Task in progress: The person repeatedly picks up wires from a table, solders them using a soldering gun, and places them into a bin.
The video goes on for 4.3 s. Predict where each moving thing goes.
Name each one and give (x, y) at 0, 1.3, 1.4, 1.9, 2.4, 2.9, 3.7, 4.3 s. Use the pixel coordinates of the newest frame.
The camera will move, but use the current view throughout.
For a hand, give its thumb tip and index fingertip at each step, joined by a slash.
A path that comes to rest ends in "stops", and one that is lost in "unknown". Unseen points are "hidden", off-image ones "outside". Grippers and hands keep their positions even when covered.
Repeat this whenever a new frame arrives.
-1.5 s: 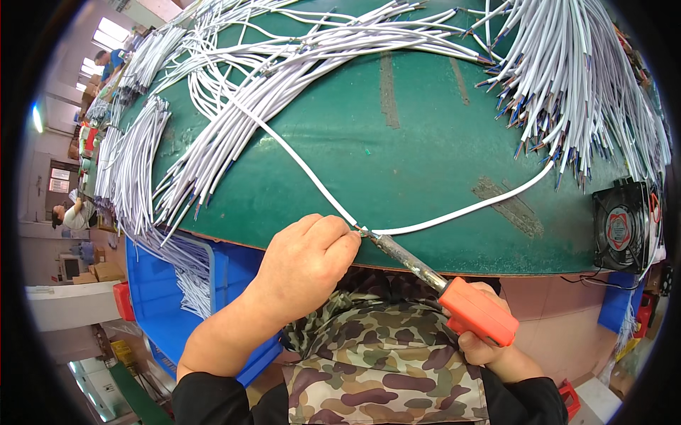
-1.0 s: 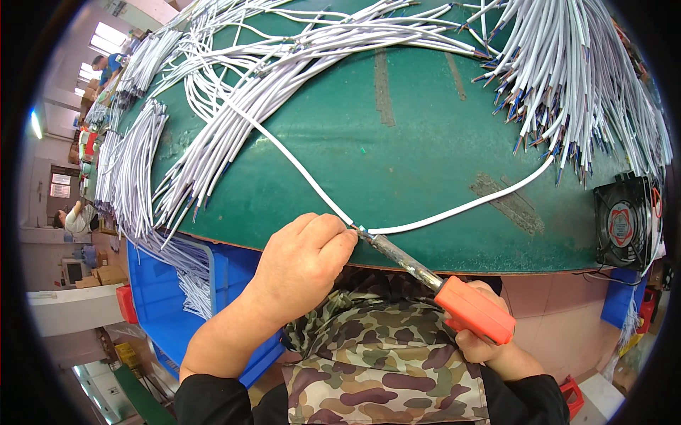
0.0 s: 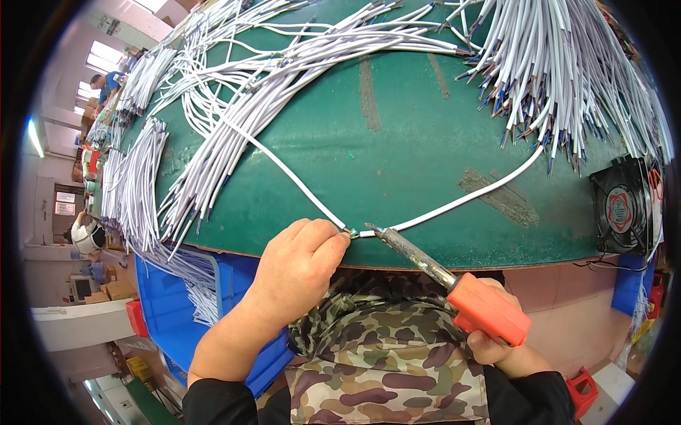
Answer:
orange soldering gun: (477, 301) hidden hidden (420, 179) (413, 174) (411, 172) (376, 197) (368, 187)
white three-branch wire assembly: (353, 233) (186, 133) (274, 163) (348, 228) (355, 222) (351, 239) (342, 229) (338, 222)
left hand: (329, 251)/(342, 241) (176, 123)/(191, 125) (266, 155)/(277, 158) (331, 229)/(347, 217) (347, 230)/(347, 209) (345, 249)/(341, 240) (338, 231)/(336, 226) (333, 230)/(338, 213)

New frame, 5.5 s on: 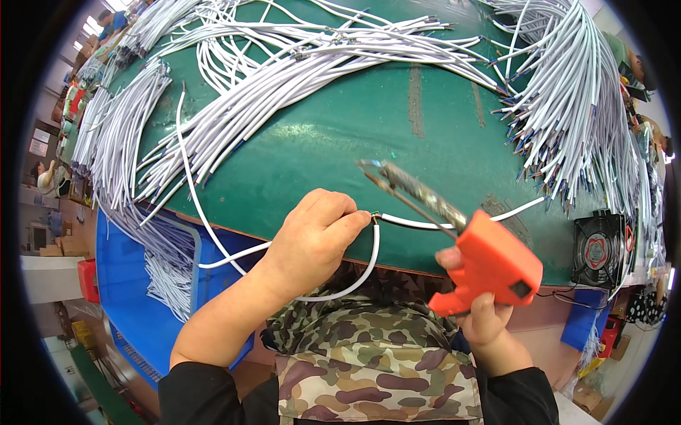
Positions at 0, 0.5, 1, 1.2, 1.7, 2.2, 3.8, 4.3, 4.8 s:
orange soldering gun: (487, 250) (470, 294) (467, 295) (465, 297) (463, 299) (476, 304) (591, 276) (588, 254) (580, 293)
white three-branch wire assembly: (376, 217) (375, 215) (375, 216) (374, 215) (374, 216) (375, 216) hidden (128, 80) hidden
right hand: (483, 298)/(466, 244) (456, 325)/(448, 312) (452, 324)/(447, 311) (446, 329)/(462, 284) (442, 331)/(461, 288) (462, 335)/(456, 305) (585, 313)/(583, 256) (577, 295)/(574, 245) (571, 331)/(567, 279)

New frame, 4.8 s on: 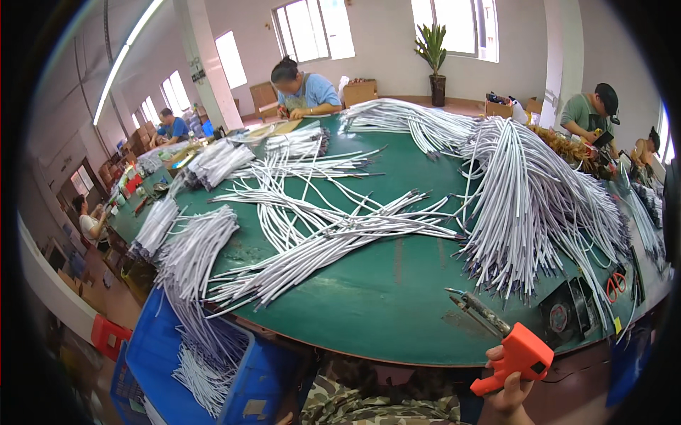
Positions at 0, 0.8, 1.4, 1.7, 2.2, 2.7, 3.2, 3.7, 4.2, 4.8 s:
orange soldering gun: (521, 348) (519, 347) (509, 341) (509, 327) (576, 358) (424, 315) (416, 310) (414, 311) (430, 335) (438, 381)
white three-branch wire assembly: hidden hidden hidden (344, 218) (380, 292) (384, 330) stops
left hand: (307, 415)/(306, 419) (301, 389)/(302, 393) (332, 221)/(336, 205) (343, 212)/(341, 214) (374, 299)/(376, 292) (371, 339)/(380, 321) (369, 340)/(371, 334) (370, 336)/(373, 331) (365, 342)/(373, 332) (362, 342)/(373, 333)
right hand: (516, 375)/(511, 345) (515, 370)/(511, 339) (507, 363)/(503, 336) (508, 349)/(506, 323) (560, 400)/(555, 346) (424, 342)/(413, 319) (415, 334)/(403, 317) (412, 334)/(401, 317) (432, 358)/(418, 342) (430, 397)/(428, 385)

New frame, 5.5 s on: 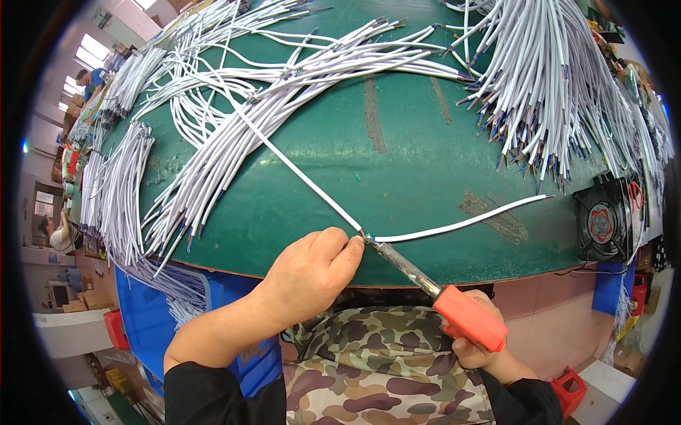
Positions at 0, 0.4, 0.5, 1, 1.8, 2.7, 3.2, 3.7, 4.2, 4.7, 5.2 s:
orange soldering gun: (461, 311) (472, 313) (477, 314) (474, 313) (582, 289) (482, 210) (454, 209) (450, 208) (450, 207) (449, 207) (494, 309)
white three-branch wire assembly: (367, 238) (367, 239) (367, 239) (365, 238) (267, 268) (409, 226) (399, 232) (397, 231) (396, 234) stops
left hand: (341, 259)/(356, 244) (341, 260)/(357, 243) (341, 259)/(357, 243) (340, 256)/(357, 241) (271, 282)/(286, 263) (389, 222)/(403, 226) (378, 237)/(380, 220) (384, 239)/(381, 230) (369, 249)/(389, 234) stops
right hand: (453, 338)/(448, 320) (459, 343)/(451, 320) (463, 345)/(455, 316) (466, 345)/(457, 312) (565, 326)/(570, 276) (492, 266)/(457, 203) (456, 260)/(435, 205) (454, 263)/(429, 212) unknown

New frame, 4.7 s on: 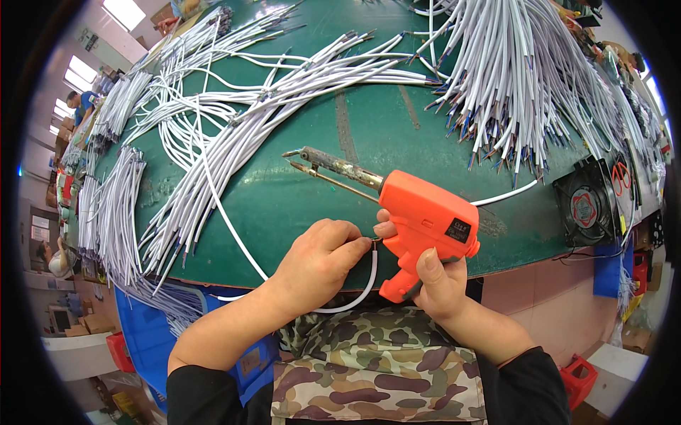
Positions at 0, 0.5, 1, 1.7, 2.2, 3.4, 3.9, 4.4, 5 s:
orange soldering gun: (417, 208) (477, 304) (467, 310) (469, 309) (467, 311) (493, 311) (595, 286) (570, 251) (547, 252)
white three-branch wire assembly: (375, 241) (375, 241) (374, 241) (374, 241) (374, 242) (374, 240) hidden hidden (113, 153)
right hand: (426, 255)/(401, 210) (466, 333)/(457, 320) (450, 334)/(450, 331) (452, 335)/(451, 333) (451, 334)/(448, 330) (477, 344)/(465, 324) (585, 323)/(579, 265) (569, 296)/(559, 221) (543, 301)/(525, 249)

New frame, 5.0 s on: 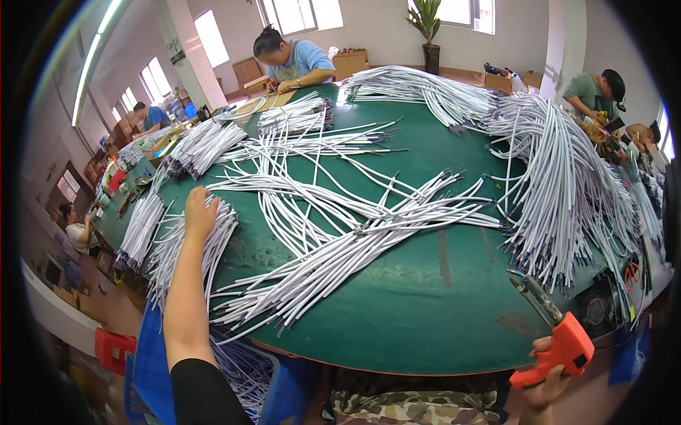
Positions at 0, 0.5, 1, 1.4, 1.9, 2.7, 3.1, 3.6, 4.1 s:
orange soldering gun: (566, 339) (562, 343) (610, 344) (542, 335) (505, 326) (494, 341) (492, 342) (488, 344) (509, 380)
white three-branch wire assembly: hidden (350, 224) (351, 196) (456, 344) (451, 349) (447, 350) stops
left hand: (220, 201)/(212, 191) (352, 219)/(350, 215) (381, 209)/(374, 210) (450, 350)/(461, 336) (434, 353)/(446, 346) (440, 353)/(439, 348) (435, 354)/(433, 351) (422, 366)/(439, 354) (423, 371)/(437, 354)
right hand: (563, 367)/(552, 341) (560, 368)/(556, 340) (604, 372)/(595, 341) (548, 366)/(532, 331) (508, 353)/(491, 329) (496, 370)/(479, 344) (492, 371)/(477, 346) (483, 374)/(478, 346) (496, 403)/(486, 387)

